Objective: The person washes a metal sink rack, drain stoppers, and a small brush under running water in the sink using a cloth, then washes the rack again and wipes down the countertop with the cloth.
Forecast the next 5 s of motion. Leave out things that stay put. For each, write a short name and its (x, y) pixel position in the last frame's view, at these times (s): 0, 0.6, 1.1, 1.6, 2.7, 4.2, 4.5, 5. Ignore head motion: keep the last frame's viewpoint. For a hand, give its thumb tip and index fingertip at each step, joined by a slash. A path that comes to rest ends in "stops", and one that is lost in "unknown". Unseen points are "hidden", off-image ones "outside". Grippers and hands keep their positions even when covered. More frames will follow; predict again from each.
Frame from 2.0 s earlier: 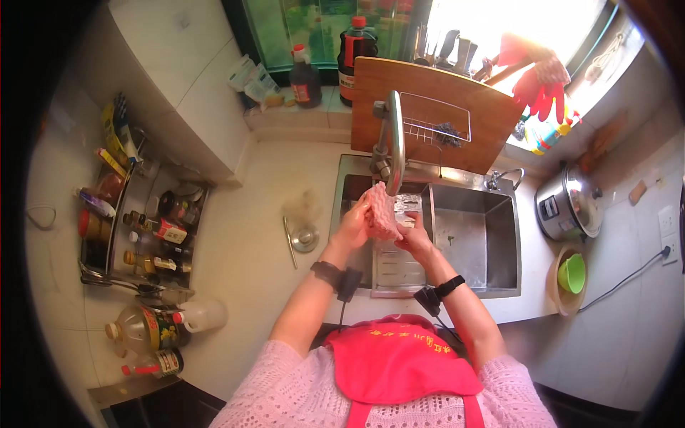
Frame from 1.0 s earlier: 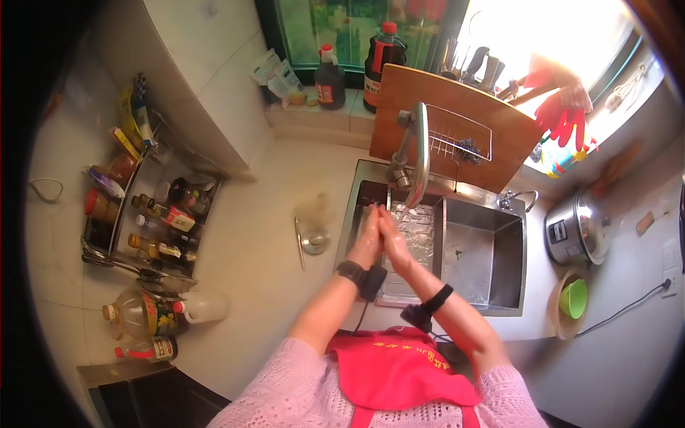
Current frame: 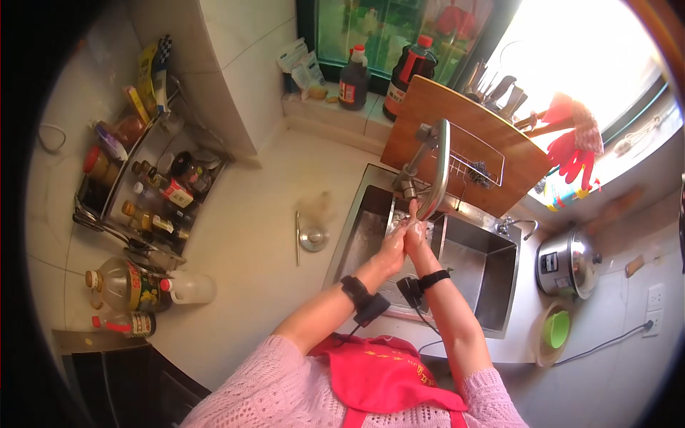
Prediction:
pink and white dishcloth: (410, 223) (394, 218) (408, 224) (403, 227) (395, 221) (406, 233) (402, 232) (398, 236)
left hand: (403, 220)/(414, 219) (391, 210)/(401, 212) (409, 210)/(419, 213) (421, 258)/(404, 214) (396, 202)/(409, 211) (409, 220)/(417, 216) (407, 219)/(406, 216) (397, 217)/(397, 233)
right hand: (414, 204)/(402, 205) (388, 204)/(387, 211) (411, 201)/(410, 201) (406, 211)/(398, 221) (398, 215)/(401, 215) (406, 220)/(421, 212) (417, 199)/(429, 199) (422, 196)/(425, 195)

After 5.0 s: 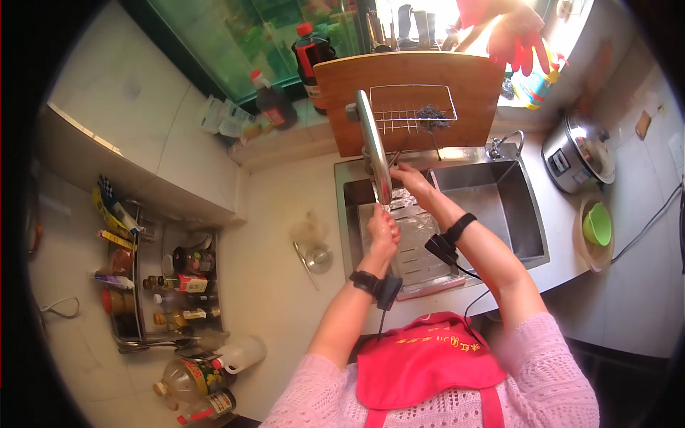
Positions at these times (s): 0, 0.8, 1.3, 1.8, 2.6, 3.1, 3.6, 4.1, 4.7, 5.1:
pink and white dishcloth: (389, 219) (432, 221) (439, 227) (455, 236) (370, 127) stops
metal drain stopper with teal rubber base: (318, 258) (318, 258) (318, 258) (318, 258) (318, 258) (318, 258) (320, 252) (354, 231) (383, 216) (391, 213)
left hand: (377, 203)/(384, 218) (418, 208)/(424, 210) (418, 197)/(440, 210) (443, 218)/(444, 211) (299, 193)/(293, 194) (309, 276)/(301, 272) (329, 260)/(309, 245) (354, 228)/(349, 219) (374, 211)/(382, 206) (379, 207)/(387, 203)
right hand: (391, 169)/(396, 165) (433, 229)/(433, 215) (463, 231)/(450, 219) (473, 234)/(461, 217) (431, 159)/(433, 140) (426, 246)/(424, 248) (406, 250)/(404, 251) (391, 149)/(391, 152) (394, 154)/(390, 157) (394, 155)/(391, 157)

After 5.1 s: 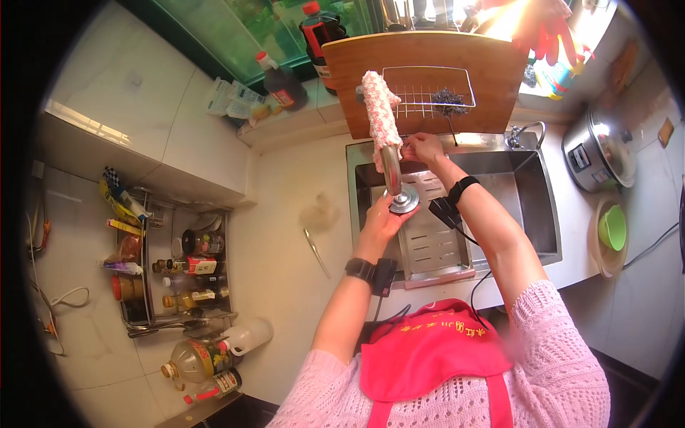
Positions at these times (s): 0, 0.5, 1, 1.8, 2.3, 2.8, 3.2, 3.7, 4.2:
left hand: (391, 193)/(399, 188) (395, 200)/(398, 191) (391, 193)/(400, 191) (389, 185)/(395, 184) (381, 184)/(402, 178) (391, 190)/(410, 187) (380, 188)/(395, 188) stops
right hand: (408, 138)/(405, 141) (409, 143)/(405, 144) (415, 192)/(404, 196) (399, 208)/(398, 188) (392, 204)/(399, 180) (406, 176)/(409, 184) (388, 197)/(407, 179) (420, 180)/(418, 182) (401, 189)/(408, 180)

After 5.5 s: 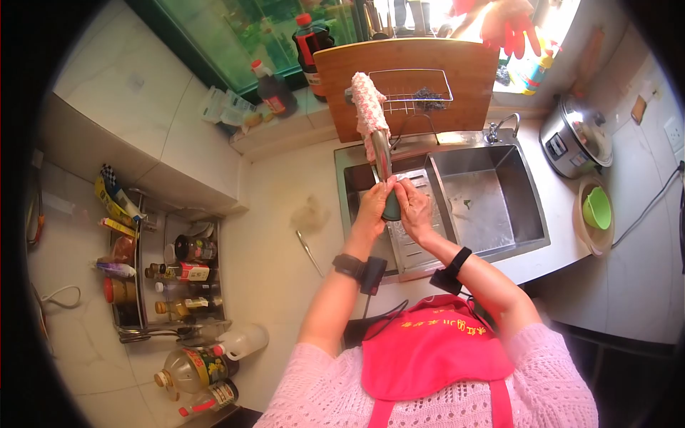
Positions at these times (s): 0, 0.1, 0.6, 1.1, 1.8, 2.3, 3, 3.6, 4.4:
metal drain stopper with teal rubber base: (391, 205) (392, 205) (392, 186) (376, 188) (383, 200) (388, 187) (383, 193) (383, 198) (388, 195)
left hand: (390, 181)/(395, 183) (391, 180)/(397, 183) (376, 180)/(389, 174) (381, 204)/(381, 197) (390, 198)/(389, 189) (371, 173)/(382, 178) (371, 178)/(379, 180) (363, 179)/(379, 184) (368, 171)/(381, 185)
right hand: (400, 185)/(399, 187) (398, 183)/(398, 186) (407, 164)/(401, 176) (360, 192)/(370, 186) (391, 180)/(384, 177) (401, 167)/(395, 178) (380, 164)/(381, 179) (382, 172)/(384, 181) (394, 168)/(391, 187)

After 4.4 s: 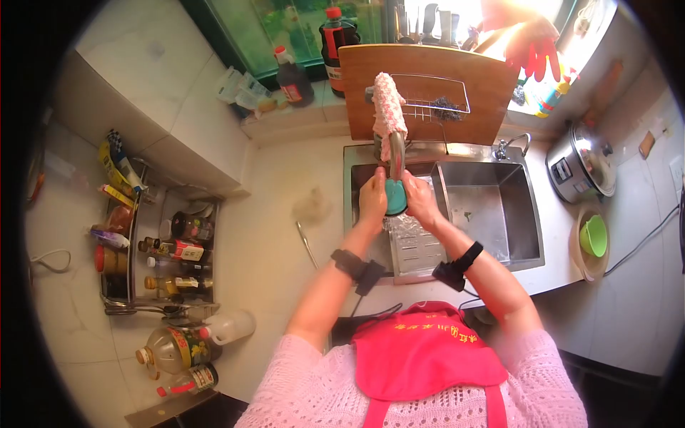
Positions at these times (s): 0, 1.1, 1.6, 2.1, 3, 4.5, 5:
metal drain stopper with teal rubber base: (395, 197) (394, 209) (401, 206) (395, 192) (396, 201) (387, 212) (375, 219)
left hand: (378, 171)/(389, 186) (386, 179)/(387, 190) (385, 188)/(395, 195) (379, 179)/(403, 175) (380, 185)/(397, 183) (388, 216)/(392, 210) (371, 201)/(383, 203)
right hand: (405, 171)/(399, 189) (393, 180)/(385, 195) (416, 187)/(401, 196) (386, 196)/(401, 173) (400, 185)/(399, 181) (392, 144)/(391, 148) (433, 199)/(421, 186)

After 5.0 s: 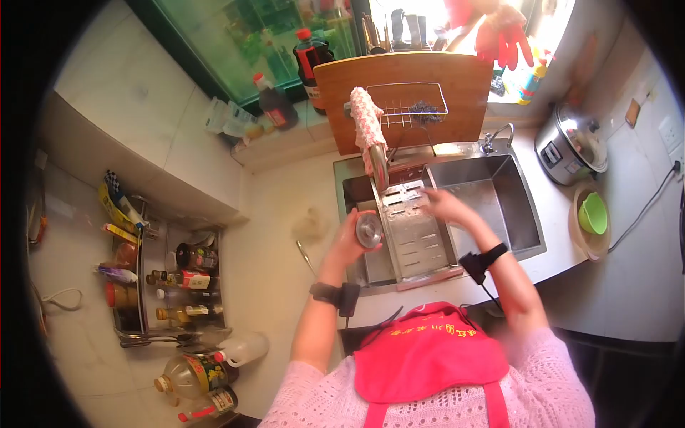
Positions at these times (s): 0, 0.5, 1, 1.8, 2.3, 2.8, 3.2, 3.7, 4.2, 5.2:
pink and white dishcloth: (366, 122) (366, 122) (366, 122) (505, 162) (404, 213) (407, 205) (409, 235) (418, 219) (427, 244) (405, 209)
metal drain stopper with teal rubber base: (369, 230) (379, 230) (392, 256) (369, 233) (401, 226) (398, 219) (409, 211) (406, 220) (413, 215) hidden
left hand: (363, 213)/(376, 214) (370, 213)/(392, 216) (401, 271)/(398, 237) (347, 219)/(374, 219) (388, 207)/(418, 200) (378, 208)/(399, 191) (389, 207)/(412, 191) (395, 204)/(418, 197) (391, 203)/(413, 199) (415, 194)/(439, 165)
right hand: (421, 203)/(409, 192) (428, 223)/(416, 211) (383, 117)/(378, 145) (512, 131)/(506, 122) (406, 234)/(394, 204) (417, 215)/(411, 197) (413, 235)/(412, 227) (426, 203)/(425, 198) (439, 245)/(438, 235) (415, 208)/(414, 178)

